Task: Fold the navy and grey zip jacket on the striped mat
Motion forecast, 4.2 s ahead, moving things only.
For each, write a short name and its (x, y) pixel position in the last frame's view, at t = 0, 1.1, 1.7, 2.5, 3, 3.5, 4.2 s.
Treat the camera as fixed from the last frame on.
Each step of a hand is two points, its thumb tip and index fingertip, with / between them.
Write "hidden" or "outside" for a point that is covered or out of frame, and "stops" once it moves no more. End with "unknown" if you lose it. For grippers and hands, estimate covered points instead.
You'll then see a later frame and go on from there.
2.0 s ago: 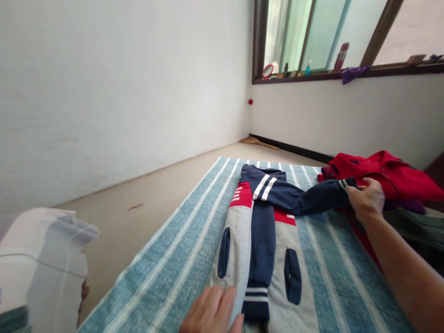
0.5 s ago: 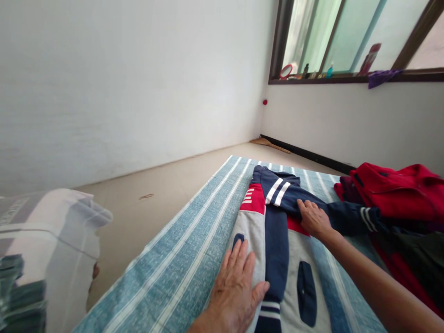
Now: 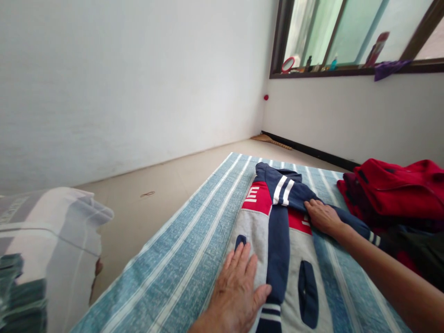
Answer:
navy, red and grey zip jacket: (277, 236) (281, 257) (278, 233) (274, 222) (276, 221) (275, 223) (279, 224)
left hand: (266, 287)/(259, 258) (239, 307)/(245, 277) (227, 305)/(242, 280) (266, 186)/(268, 181) (267, 188)/(269, 183) (272, 188)/(273, 184) (270, 187)/(267, 181)
right hand: (313, 207)/(309, 205) outside (246, 274)/(246, 255) unknown

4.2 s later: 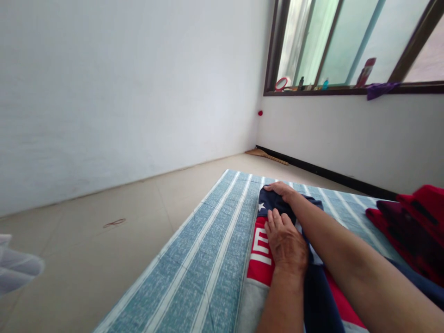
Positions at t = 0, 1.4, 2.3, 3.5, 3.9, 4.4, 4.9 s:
navy, red and grey zip jacket: (312, 294) (303, 277) (305, 283) (303, 284) (307, 294) (310, 295) (310, 296)
left hand: (290, 227)/(284, 215) (289, 222)/(274, 212) (291, 224)/(278, 212) (295, 229)/(280, 215) (298, 234)/(284, 218) stops
right hand: (263, 188)/(263, 191) (329, 238)/(325, 240) (355, 215)/(359, 224) (293, 201)/(294, 201) (260, 188)/(267, 190) (266, 187)/(267, 189) (266, 184)/(266, 186)

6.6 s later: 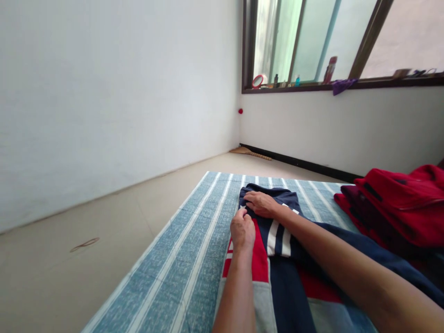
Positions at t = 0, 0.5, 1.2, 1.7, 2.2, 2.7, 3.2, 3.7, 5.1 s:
navy, red and grey zip jacket: (284, 285) (280, 282) (279, 279) (282, 279) (280, 277) (277, 277) (280, 279) (282, 280) (283, 282)
left hand: (244, 215)/(248, 208) (253, 219)/(252, 208) (267, 219)/(264, 207) (280, 224)/(277, 212) (281, 226)/(279, 213) (283, 230)/(278, 212) (282, 227)/(277, 211) (275, 219)/(275, 211) (284, 234)/(273, 208)
right hand: (246, 204)/(243, 204) (258, 208)/(257, 207) (373, 254)/(373, 241) outside/(421, 245) (406, 291)/(390, 271) (310, 220)/(315, 220) (304, 223)/(302, 218) (306, 241)/(299, 244) (288, 215)/(283, 208)

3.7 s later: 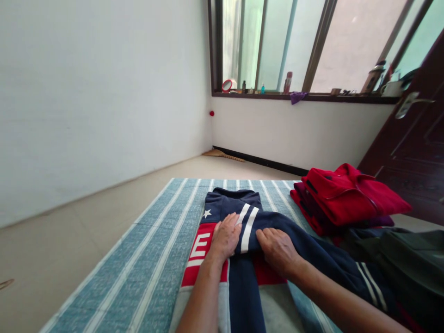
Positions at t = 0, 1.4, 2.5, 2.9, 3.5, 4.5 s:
left hand: (238, 225)/(240, 216) (245, 238)/(237, 214) (247, 238)/(242, 219) (246, 239)/(243, 219) (253, 242)/(262, 228) (270, 270)/(265, 232)
right hand: (263, 241)/(259, 244) (249, 219)/(246, 213) (251, 212)/(252, 212) (253, 215)/(251, 214) (292, 235)/(292, 231) outside/(350, 277)

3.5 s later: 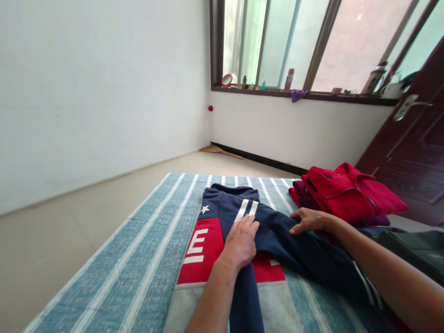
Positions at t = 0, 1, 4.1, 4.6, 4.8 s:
navy, red and grey zip jacket: (243, 282) (242, 282) (230, 271) (232, 273) (233, 276)
left hand: (251, 239)/(260, 225) (267, 268)/(263, 230) (235, 206)/(238, 199) (236, 209)/(226, 191) (232, 211)/(226, 192)
right hand: (290, 233)/(290, 229) outside/(347, 275) unknown

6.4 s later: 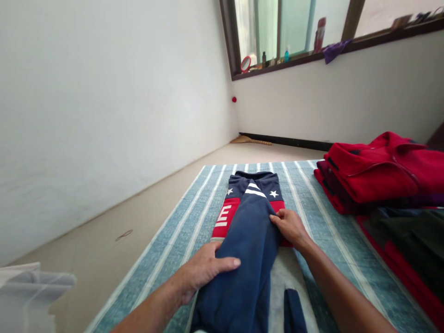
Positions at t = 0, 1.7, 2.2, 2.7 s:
right hand: (271, 216)/(276, 224) (270, 213)/(270, 209) (243, 200)/(241, 194) (238, 209)/(243, 196)

